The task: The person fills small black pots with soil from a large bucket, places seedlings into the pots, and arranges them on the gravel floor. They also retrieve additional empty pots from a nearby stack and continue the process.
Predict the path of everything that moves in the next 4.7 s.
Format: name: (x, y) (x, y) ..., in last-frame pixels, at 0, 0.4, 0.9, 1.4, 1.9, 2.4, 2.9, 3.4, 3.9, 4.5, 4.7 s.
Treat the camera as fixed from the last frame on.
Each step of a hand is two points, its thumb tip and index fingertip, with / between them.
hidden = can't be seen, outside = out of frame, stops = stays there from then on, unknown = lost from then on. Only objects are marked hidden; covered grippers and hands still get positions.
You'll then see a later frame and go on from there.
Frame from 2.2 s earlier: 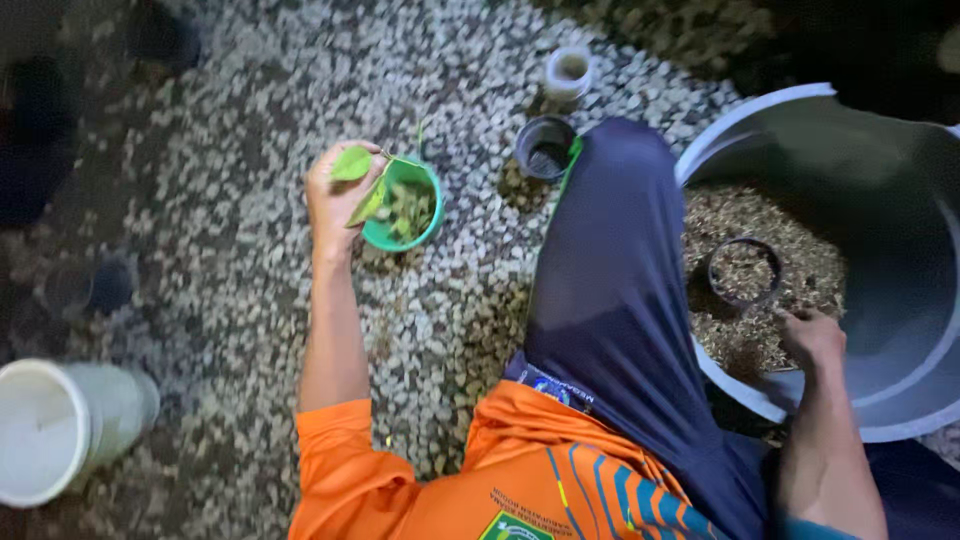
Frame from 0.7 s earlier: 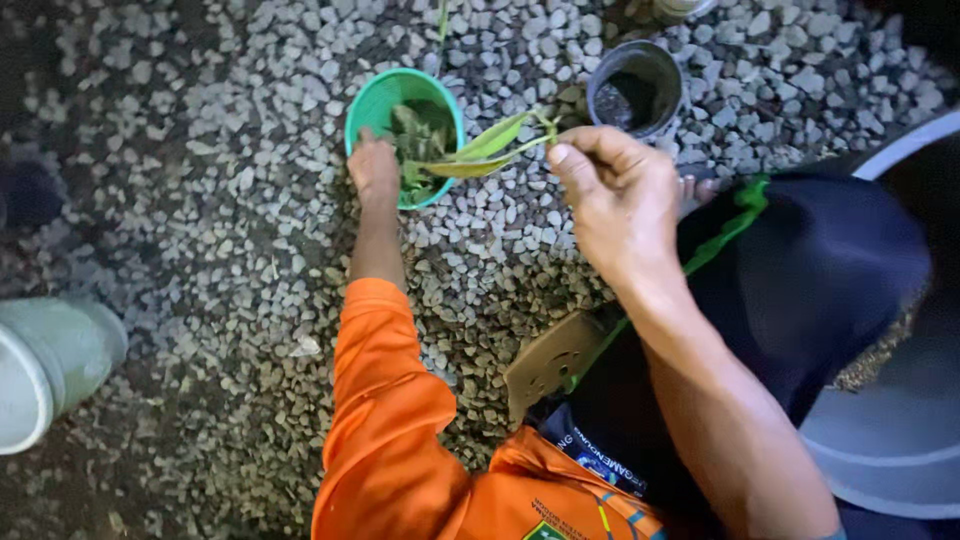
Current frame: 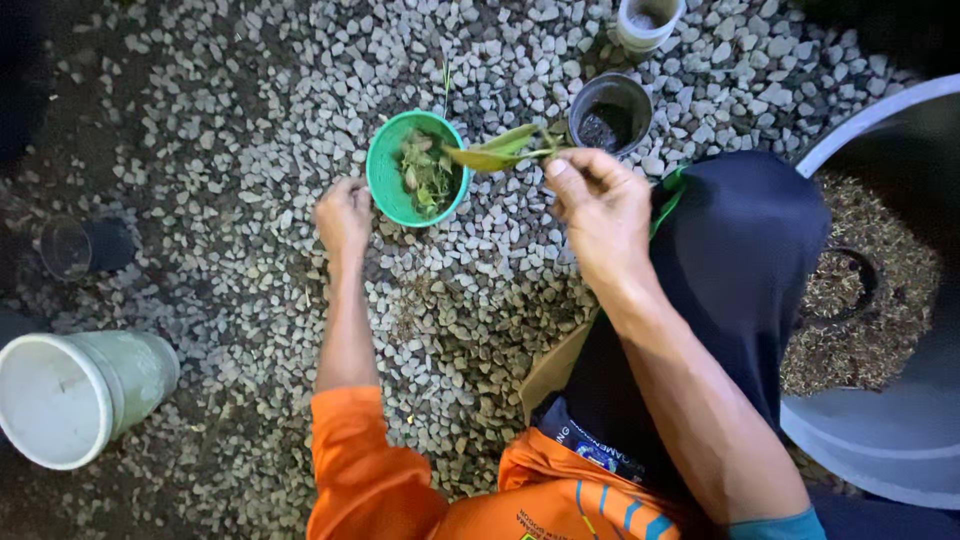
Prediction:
green-leafed cutting: (499, 152) (534, 150) (491, 175) outside (903, 318) (916, 296) stops
seedling with green and purple leaves: (425, 165) (422, 168) (405, 166) (451, 123) (853, 284) (749, 289) (757, 308) (755, 304) (760, 309) (760, 333) (765, 335)
left hand: (364, 185)/(363, 178) (405, 175)/(398, 170) (387, 159)/(377, 158) (411, 84)/(407, 67) (858, 294)/(865, 268) (741, 285)/(740, 274) (758, 303)/(764, 291) (752, 300)/(753, 288) (757, 307)/(760, 293) (748, 326)/(778, 317) (753, 329)/(789, 324)
right hand: (551, 166)/(545, 164) (575, 178)/(569, 175) (525, 205)/(518, 203) (915, 259)/(905, 249) (867, 318)/(858, 324) (738, 362)/(739, 342) (780, 351)/(806, 333) (775, 340)/(818, 304) (791, 359)/(802, 348) (816, 343)/(831, 337) (809, 320)/(816, 288)

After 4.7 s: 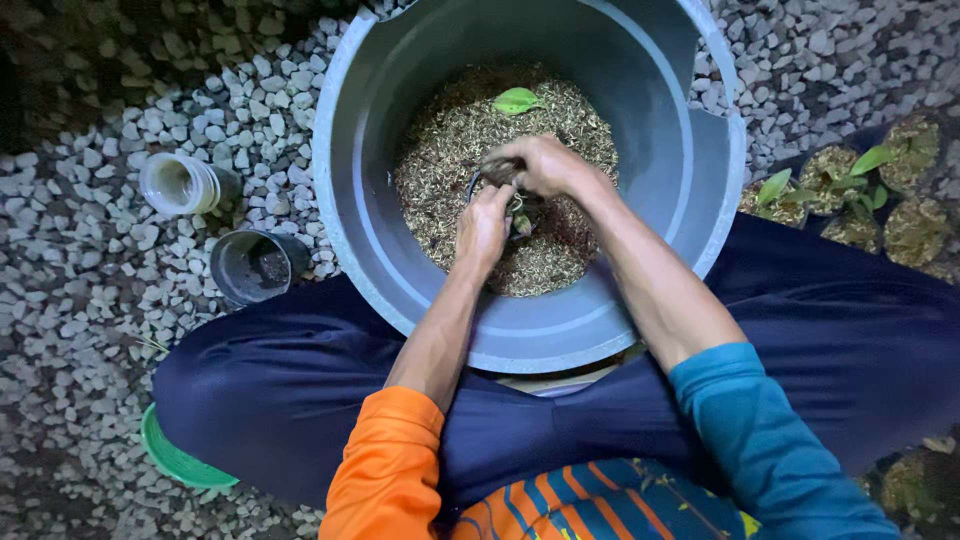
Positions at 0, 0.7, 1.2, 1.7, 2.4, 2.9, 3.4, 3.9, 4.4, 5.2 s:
small black pot: (506, 201) (506, 201) (506, 201) (506, 201) (506, 201) (495, 205) (495, 213) (492, 220) (495, 214) (496, 222)
seedling with green and purple leaves: (516, 210) (506, 208) (507, 192) (514, 184) (483, 179) (488, 195) (490, 204) (492, 215) (493, 209) (495, 217)
left hand: (504, 218)/(512, 191) (495, 207)/(493, 184) (496, 194)/(489, 175) (485, 191)/(478, 151) (491, 213)/(508, 193) (475, 234)/(450, 210) (481, 231)/(442, 220) (479, 244)/(456, 236) (488, 242)/(453, 233) (473, 205)/(460, 200)
right hand: (520, 173)/(496, 152) (558, 202)/(547, 177) (540, 280)/(528, 254) (547, 224)/(551, 208) (533, 214)/(517, 208) (538, 250)/(512, 225) (519, 213)/(527, 198) (518, 230)/(523, 210) (500, 241)/(522, 216) (514, 207)/(509, 190)

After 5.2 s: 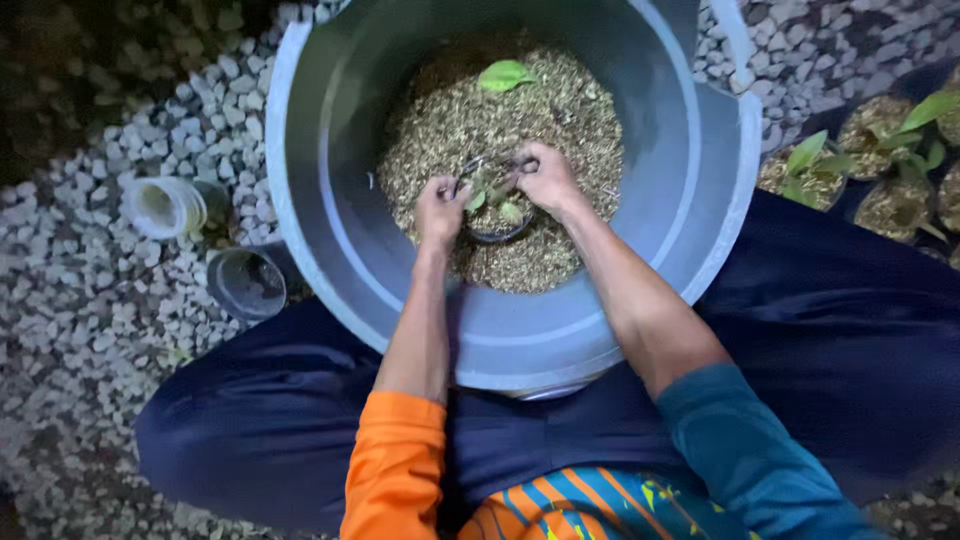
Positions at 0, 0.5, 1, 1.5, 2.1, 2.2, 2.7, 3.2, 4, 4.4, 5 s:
seedling with green and purple leaves: (492, 195) (488, 192) (486, 194) (492, 193) (504, 211) (504, 211) (504, 211) (504, 211) hidden hidden hidden
left hand: (472, 179)/(458, 174) (474, 179)/(467, 170) (462, 197)/(451, 195) (467, 177)/(464, 178) (504, 165)/(510, 132) (493, 157)/(503, 139) (487, 183)/(491, 164) (451, 160)/(453, 147) (503, 161)/(498, 146) (514, 188)/(517, 165) (515, 190)/(510, 170)
right hand: (517, 176)/(511, 157) (495, 171)/(498, 161) (516, 185)/(521, 158) (543, 256)/(547, 240) (533, 150)/(533, 121) (545, 136)/(548, 112) (510, 163)/(522, 145) (549, 196)/(545, 181) (574, 202)/(553, 189) (548, 190)/(544, 179) (547, 197)/(525, 185)

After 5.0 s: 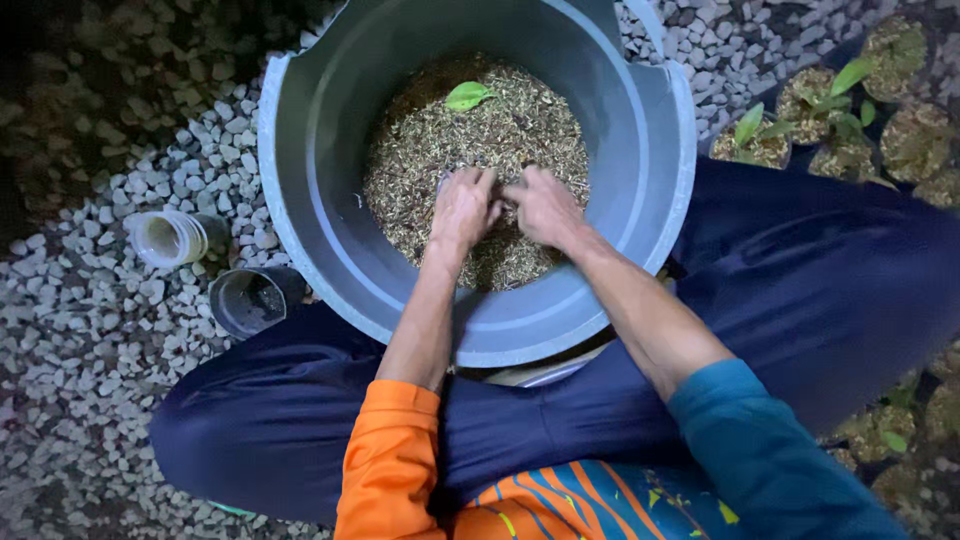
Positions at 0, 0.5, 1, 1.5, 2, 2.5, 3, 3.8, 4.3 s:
small black pot: (480, 201) (481, 209) (481, 205) (483, 204) (479, 108) (472, 61) (482, 10) (451, 86) (343, 16)
seedling with green and purple leaves: hidden (470, 201) (480, 213) (481, 211) (483, 124) (481, 107) (459, 28) outside (292, 18)
left hand: (493, 199)/(487, 181) (468, 179)/(467, 172) (449, 185)/(447, 193) (455, 190)/(451, 189) (432, 110)/(437, 93) (387, 25)/outside outside (357, 111)/(379, 73) (295, 59)/(297, 25)
right hand: (524, 203)/(503, 195) (488, 191)/(500, 180) (504, 191)/(512, 179) (504, 171)/(513, 178) (524, 29)/(507, 37) outside outside outside/(431, 60) (505, 88)/(484, 106)

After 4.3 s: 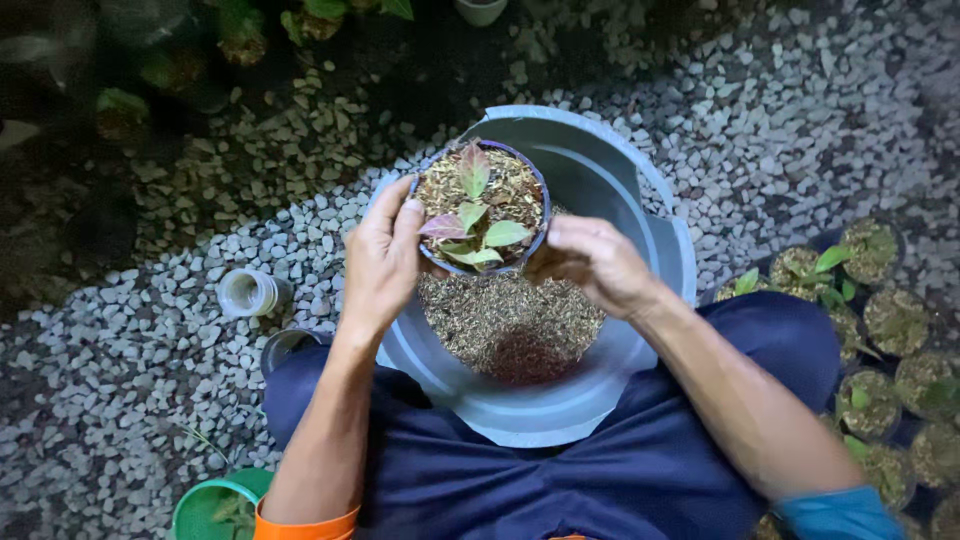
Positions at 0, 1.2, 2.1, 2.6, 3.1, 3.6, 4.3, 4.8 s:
small black pot: (480, 207) (508, 269) (519, 259) (504, 241) (485, 201) (489, 196) (506, 218) (525, 257)
seedling with green and purple leaves: (473, 222) (510, 293) (522, 280) (515, 252) (497, 202) (504, 194) (522, 223) (532, 270)
left hand: (415, 204)/(419, 181) (478, 212)/(489, 213) (478, 237)/(479, 220) (457, 215)/(463, 212) (435, 198)/(448, 199) (440, 198)/(447, 198) (456, 209)/(463, 200) (494, 248)/(487, 225)
right hand: (554, 240)/(535, 249) (552, 227)/(537, 210) (560, 214)/(549, 203) (574, 196)/(559, 168) (587, 216)/(575, 200) (532, 260)/(522, 235) (598, 198)/(601, 179) (551, 227)/(568, 223)

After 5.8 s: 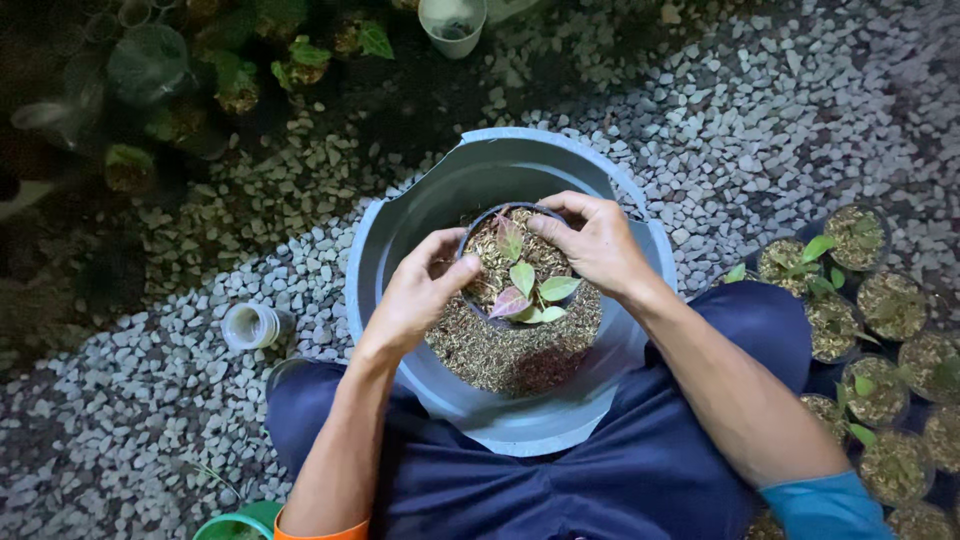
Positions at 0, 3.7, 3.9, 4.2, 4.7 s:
left hand: (481, 264)/(477, 239) (417, 331)/(432, 303) (396, 324)/(393, 312) (185, 420)/(180, 410) (245, 529)/(241, 528)

